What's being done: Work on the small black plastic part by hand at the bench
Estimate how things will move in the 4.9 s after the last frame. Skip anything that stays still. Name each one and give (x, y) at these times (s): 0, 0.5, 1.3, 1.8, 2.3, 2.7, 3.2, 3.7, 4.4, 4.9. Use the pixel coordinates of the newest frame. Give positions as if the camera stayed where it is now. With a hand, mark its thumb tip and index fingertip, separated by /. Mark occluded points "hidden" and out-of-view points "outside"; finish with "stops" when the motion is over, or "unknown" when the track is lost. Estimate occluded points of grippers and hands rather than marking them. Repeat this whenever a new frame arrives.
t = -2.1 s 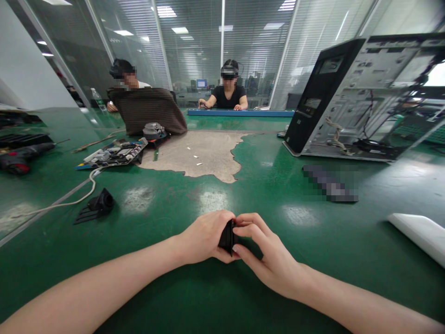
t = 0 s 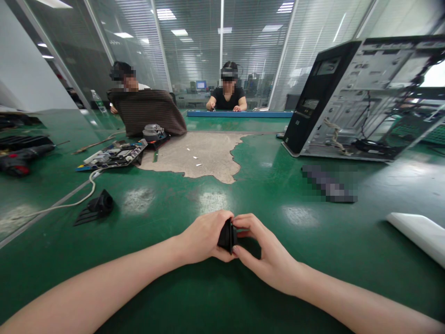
small black plastic part: (226, 237) (226, 237) (226, 236) (226, 236) (227, 234) (225, 252) (45, 279) (206, 217) (235, 220) (234, 220)
left hand: (231, 251)/(235, 220) (232, 252)/(235, 221) (232, 251)/(234, 220) (232, 251)/(235, 219) (234, 249)/(239, 215) (233, 265)/(242, 248) (67, 274)/(70, 255) (210, 226)/(213, 209) (243, 236)/(244, 207) (242, 236)/(242, 206)
right hand: (239, 248)/(232, 228) (238, 246)/(233, 227) (238, 248)/(233, 235) (238, 246)/(233, 231) (236, 240)/(242, 225) (234, 261)/(243, 236) (247, 223)/(249, 222) (239, 216)/(238, 211) (242, 228)/(244, 218) (239, 225)/(239, 218)

